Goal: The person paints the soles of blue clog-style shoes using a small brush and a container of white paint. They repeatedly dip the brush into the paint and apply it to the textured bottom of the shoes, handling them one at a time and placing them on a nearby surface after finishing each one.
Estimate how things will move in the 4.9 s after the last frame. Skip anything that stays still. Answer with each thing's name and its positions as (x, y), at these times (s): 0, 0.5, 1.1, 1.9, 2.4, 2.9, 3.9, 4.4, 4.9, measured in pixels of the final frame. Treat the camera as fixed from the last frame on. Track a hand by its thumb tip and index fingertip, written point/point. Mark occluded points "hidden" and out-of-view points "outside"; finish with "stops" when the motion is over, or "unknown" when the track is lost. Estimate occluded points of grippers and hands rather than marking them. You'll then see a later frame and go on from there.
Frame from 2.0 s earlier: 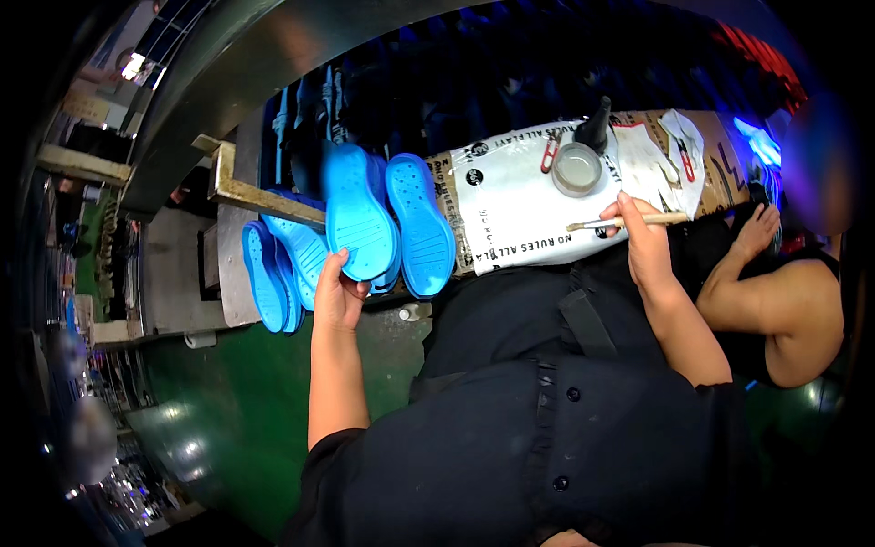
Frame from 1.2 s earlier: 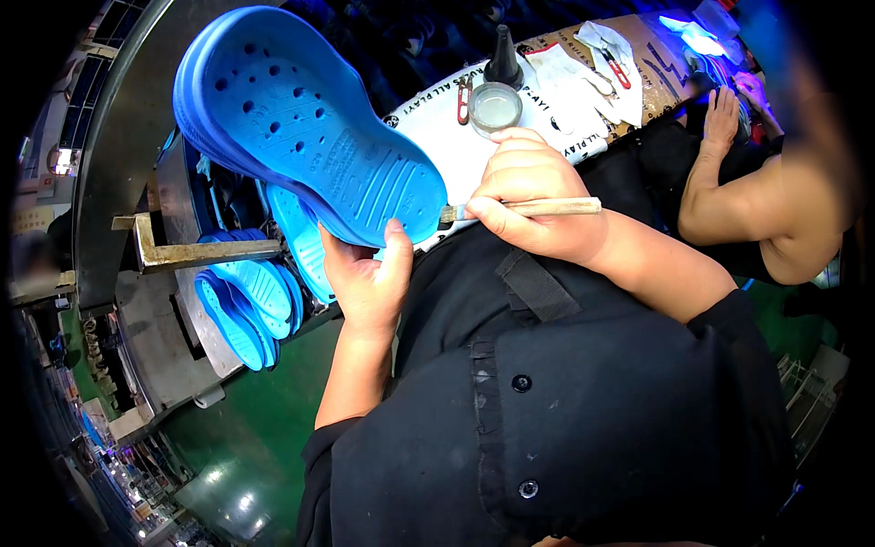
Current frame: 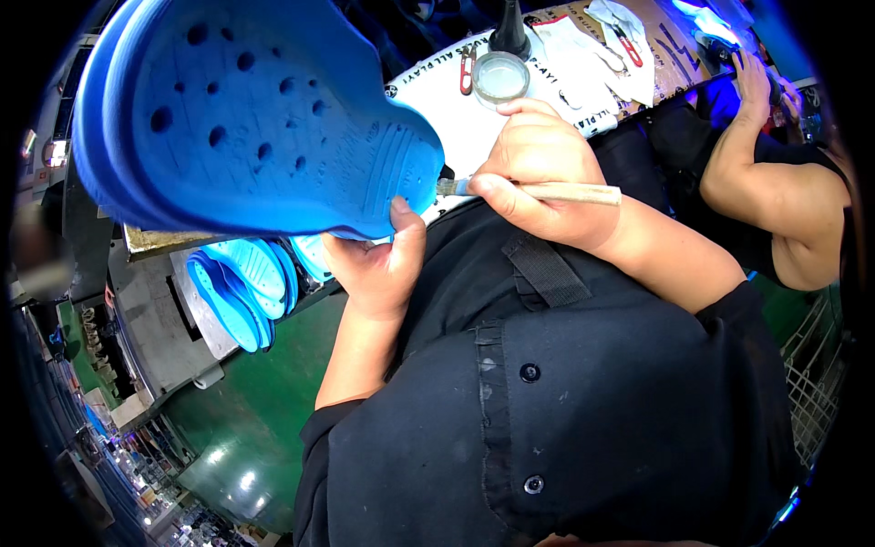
small wooden-handled brush: (530, 190) (528, 187) (618, 146) (653, 127) (580, 128) (581, 137) (590, 129) (560, 159) (561, 162)
stacked pair of blue clog soles: (267, 126) (257, 174) (331, 32) hidden hidden hidden hidden hidden hidden
stacked pair of blue clog soles: (375, 234) (375, 234) (375, 234) (375, 234) (375, 234) (352, 195) (325, 111) (312, 75) (312, 78)
left hand: (401, 204)/(353, 183) (405, 203)/(388, 175) (357, 178)/(317, 108) outside (339, 219)/(306, 195) (358, 229)/(338, 228) (405, 180)/(357, 153) (413, 175)/(356, 145) (422, 181)/(359, 145)
right hand: (481, 185)/(499, 187) (479, 184)/(494, 183) (574, 126)/(567, 139) (637, 102)/(625, 120) (560, 109)/(550, 132) (564, 113)/(551, 138) (554, 108)/(543, 135) (508, 154)/(521, 164) (507, 157)/(517, 163)

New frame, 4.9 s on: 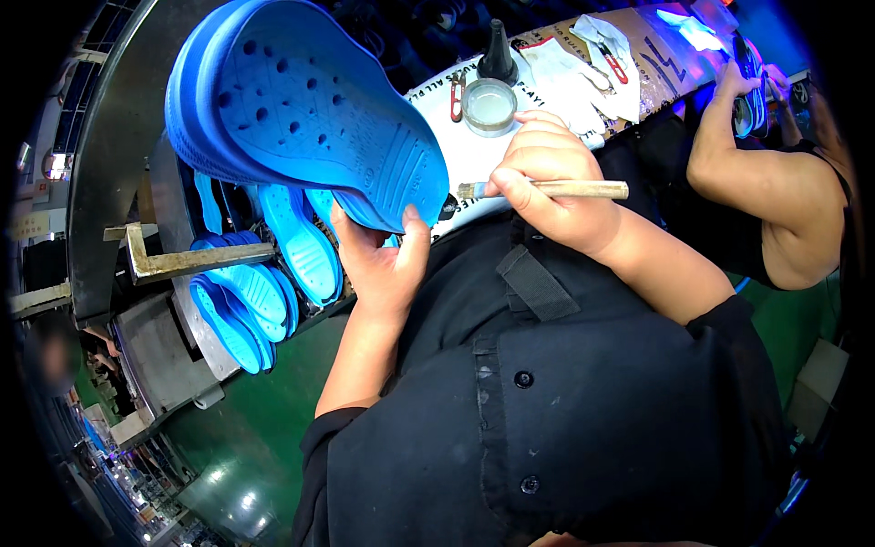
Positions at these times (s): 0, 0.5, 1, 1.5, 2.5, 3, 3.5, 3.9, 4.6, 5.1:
small wooden-handled brush: (543, 190) (527, 205) (521, 215) (594, 179) (621, 152) (598, 141) (520, 94) (537, 86) (531, 171) (527, 180)
stacked pair of blue clog soles: (309, 120) (297, 135) (285, 154) (258, 111) hidden hidden hidden hidden hidden hidden
stacked pair of blue clog soles: (301, 243) (301, 243) (301, 243) (301, 243) (301, 243) (301, 243) (319, 225) (320, 214) (306, 113) (308, 114)
left hand: (414, 212)/(354, 179) (417, 216)/(352, 193) (415, 210)/(361, 195) (381, 202)/(310, 158) (386, 117)/(368, 95) (298, 260)/(278, 255) (315, 273)/(316, 264) (320, 262)/(325, 256) (395, 200)/(367, 175) (398, 209)/(371, 184)
right hand: (491, 189)/(501, 193) (484, 202)/(495, 203) (484, 205)/(495, 207) (548, 160)/(545, 177) (604, 129)/(595, 148) (575, 120)/(563, 142) (500, 88)/(506, 102) (511, 72)/(513, 91) (484, 165)/(489, 174) (478, 174)/(489, 181)

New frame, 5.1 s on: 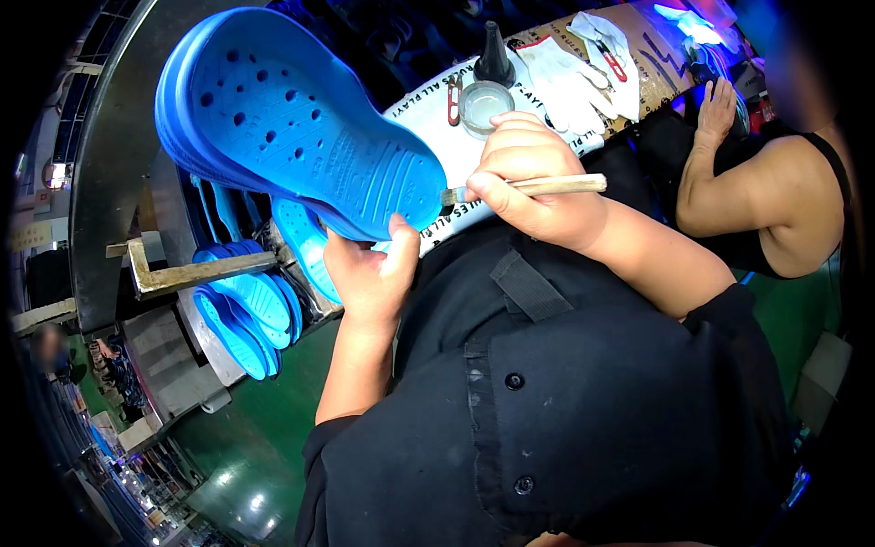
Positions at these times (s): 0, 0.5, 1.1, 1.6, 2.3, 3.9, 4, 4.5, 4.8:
small wooden-handled brush: (525, 189) (522, 203) (527, 193) (553, 198) (674, 164) (503, 177) (504, 177) (503, 183) (507, 203)
stacked pair of blue clog soles: (301, 130) (292, 140) (279, 154) (253, 142) hidden hidden hidden hidden hidden
right hand: (474, 184)/(486, 190) (477, 202)/(493, 198) (477, 201)/(491, 199) (509, 192)/(515, 190) (671, 142)/(651, 148) (689, 306)/(679, 328) (690, 304)/(679, 327) (632, 237)/(625, 162) (515, 220)/(486, 151)

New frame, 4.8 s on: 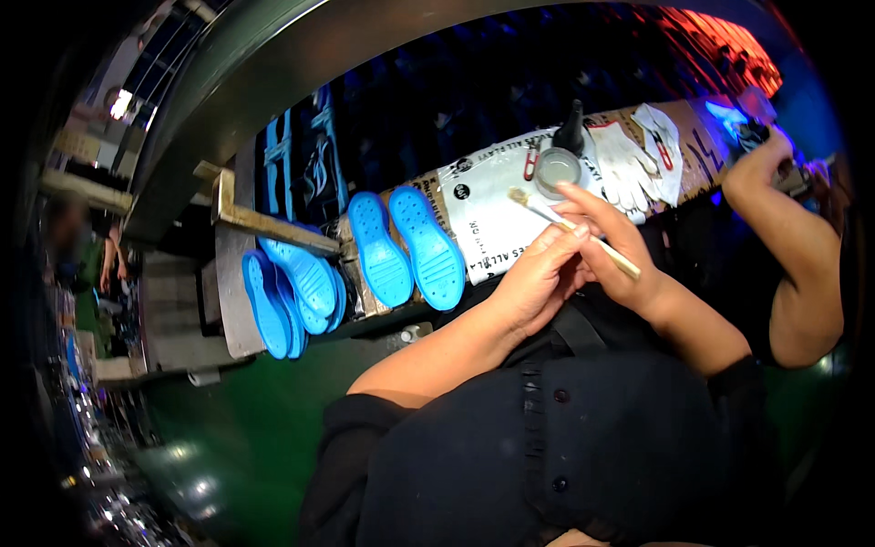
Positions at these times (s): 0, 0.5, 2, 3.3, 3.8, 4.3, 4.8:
small wooden-handled brush: (574, 232) (594, 209) (645, 222) (590, 160) (602, 157) (601, 158) (609, 208)
stacked pair of blue clog soles: (428, 248) (428, 248) (428, 248) (435, 238) (434, 225) (414, 217) (419, 147)
left hand: (577, 226)/(592, 228) (562, 225)/(568, 199) (387, 324)/(355, 271) (424, 270)/(436, 270) (429, 258)/(438, 256) (448, 262)/(437, 248) (487, 223)/(464, 204)
right hand: (579, 245)/(567, 191) (593, 203)/(568, 200) (667, 210)/(627, 210) (575, 153)/(574, 162) (585, 145)/(582, 159) (587, 144)/(582, 157) (596, 191)/(579, 203)

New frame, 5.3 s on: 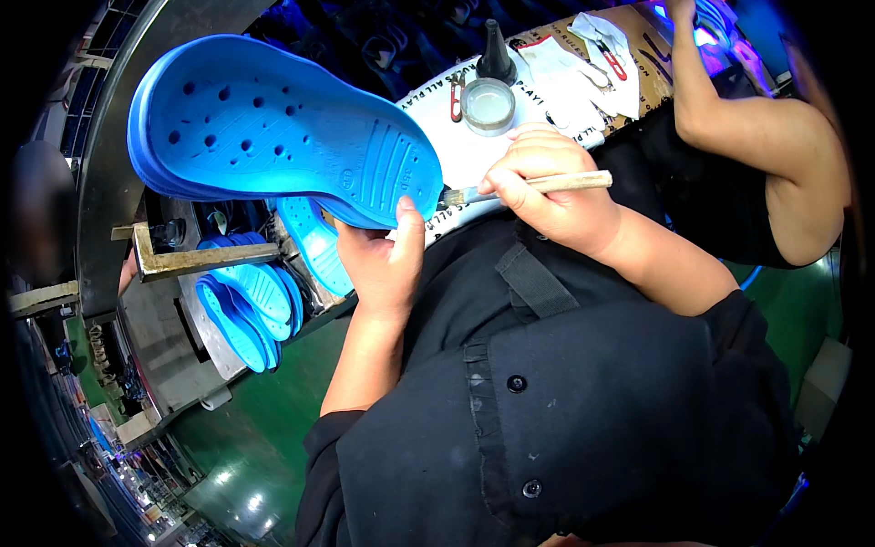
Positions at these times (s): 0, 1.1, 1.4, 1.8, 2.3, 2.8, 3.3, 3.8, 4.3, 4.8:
small wooden-handled brush: (528, 189) (524, 196) (521, 206) (516, 208) (569, 162) (594, 148) (614, 136) (624, 130) (573, 130) (571, 140)
stacked pair of blue clog soles: (287, 137) (271, 180) (266, 199) (262, 207) (240, 154) (398, 175) (569, 56) hidden hidden hidden
stacked pair of blue clog soles: (314, 246) (314, 246) (314, 246) (314, 246) (314, 246) (314, 246) (314, 246) (314, 246) (314, 246) (281, 206)
left hand: (407, 203)/(377, 182) (408, 212)/(372, 197) (409, 215)/(369, 190) (411, 215)/(373, 192) (361, 202)/(309, 173) (398, 199)/(404, 199) (507, 211)/(509, 144) unknown
right hand: (496, 181)/(496, 187) (481, 196)/(484, 193) (475, 207)/(486, 208) (474, 206)/(483, 205) (540, 139)/(530, 159) (583, 117)/(562, 145) (593, 113)/(574, 135) (618, 109)/(600, 124) (564, 108)/(547, 130) (561, 113)/(545, 139)

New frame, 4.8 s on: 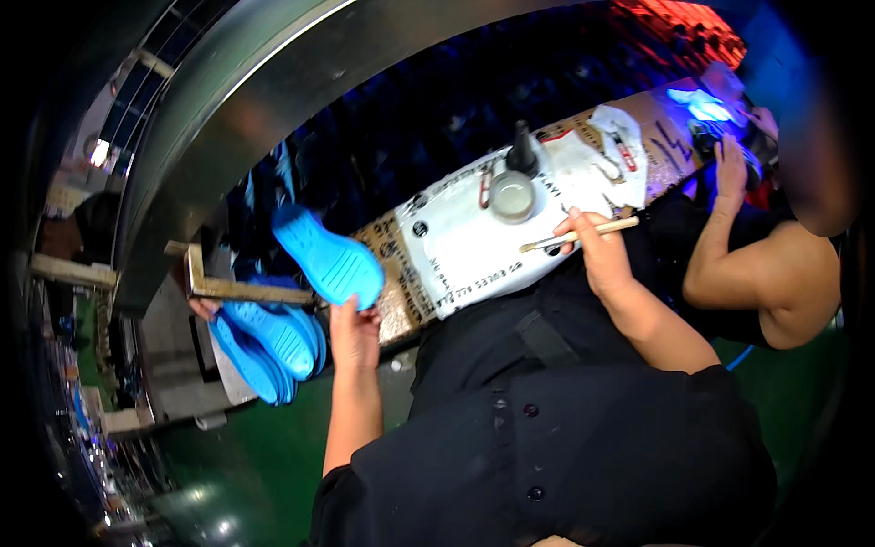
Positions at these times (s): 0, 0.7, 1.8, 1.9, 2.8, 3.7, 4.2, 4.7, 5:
small wooden-handled brush: (580, 234) (536, 279) (544, 285) (544, 280) (558, 279) (625, 237) (501, 222) (328, 288) (328, 307)
stacked pair of blue clog soles: (328, 257) (382, 215) (373, 217) (372, 218) (366, 232) hidden hidden hidden hidden
left hand: (353, 293)/(350, 286) (440, 284)/(412, 263) (444, 289)/(412, 266) (445, 289)/(416, 266) (441, 280)/(426, 256) outside/(683, 27) (275, 402)/(276, 402) (264, 356)/(268, 348) (268, 356)/(269, 345)
right hand: (574, 211)/(558, 232) (506, 270)/(512, 281) (513, 280)/(521, 282) (513, 274)/(521, 278) (527, 267)/(532, 275) (618, 216)/(608, 234) (493, 193)/(468, 211) (324, 312)/(339, 293) (314, 327)/(334, 308)

